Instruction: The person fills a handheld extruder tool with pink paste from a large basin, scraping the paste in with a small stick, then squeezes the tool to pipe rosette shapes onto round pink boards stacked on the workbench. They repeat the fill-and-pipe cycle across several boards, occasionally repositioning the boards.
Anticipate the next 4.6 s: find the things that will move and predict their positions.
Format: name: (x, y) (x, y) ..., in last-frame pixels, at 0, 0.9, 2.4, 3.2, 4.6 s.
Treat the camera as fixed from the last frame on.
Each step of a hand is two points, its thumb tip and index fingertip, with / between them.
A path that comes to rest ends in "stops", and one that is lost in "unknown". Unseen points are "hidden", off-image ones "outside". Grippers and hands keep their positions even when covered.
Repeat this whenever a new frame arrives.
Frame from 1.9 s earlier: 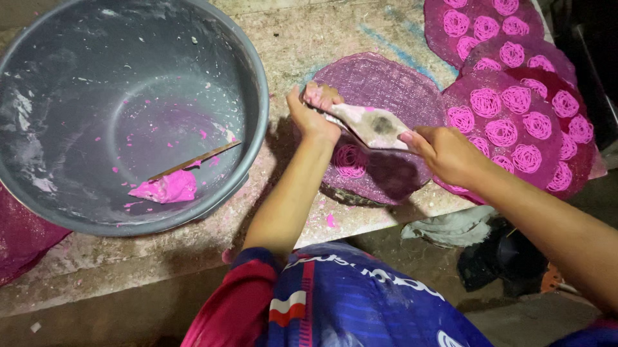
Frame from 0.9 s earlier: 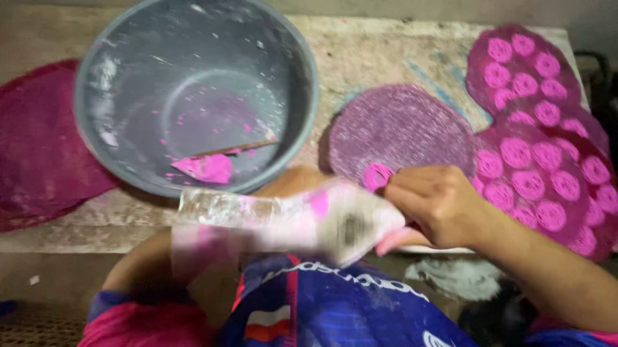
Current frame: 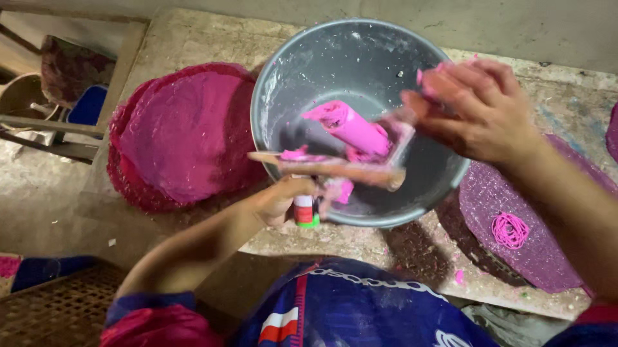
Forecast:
two-handled paste extruder press: (333, 159) (299, 142) (313, 116) (327, 128) (302, 109)
small wooden scraping stick: hidden (365, 149) (352, 131) (370, 146) (350, 125)
left hand: (315, 183)/(331, 180) (316, 150)/(304, 136) (318, 131)/(304, 99) (322, 131)/(312, 90) (308, 123)/(296, 102)
right hand: (431, 115)/(418, 109) (354, 186)/(355, 186) (374, 156)/(366, 132) (384, 151)/(381, 154) (365, 155)/(358, 139)

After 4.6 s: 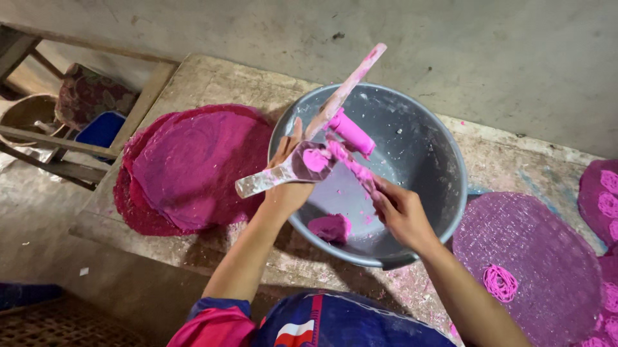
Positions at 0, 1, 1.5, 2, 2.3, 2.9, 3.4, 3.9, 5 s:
two-handled paste extruder press: (317, 152) (266, 173) (265, 183) (491, 272) (556, 317) (590, 271) (564, 272) (587, 283) (550, 245)
small wooden scraping stick: (357, 171) (353, 179) (347, 230) (356, 234) stops
round purple-pink mesh board: (526, 265) (526, 265) (526, 265) (526, 265) (526, 265) (526, 265) (525, 269) (542, 269) (542, 269)
left hand: (320, 165)/(312, 146) (264, 208)/(270, 186) (263, 222)/(269, 207) (433, 292)/(449, 276) (509, 321)/(508, 290) (557, 269)/(587, 216) (461, 240)/(458, 215) (535, 218)/(559, 206) (500, 178)/(515, 184)
right hand: (370, 198)/(364, 183) (373, 189)/(362, 177) (365, 238)/(361, 233) outside/(543, 208) outside outside/(581, 303) outside/(578, 320) outside/(571, 317) (581, 280)/(566, 300)

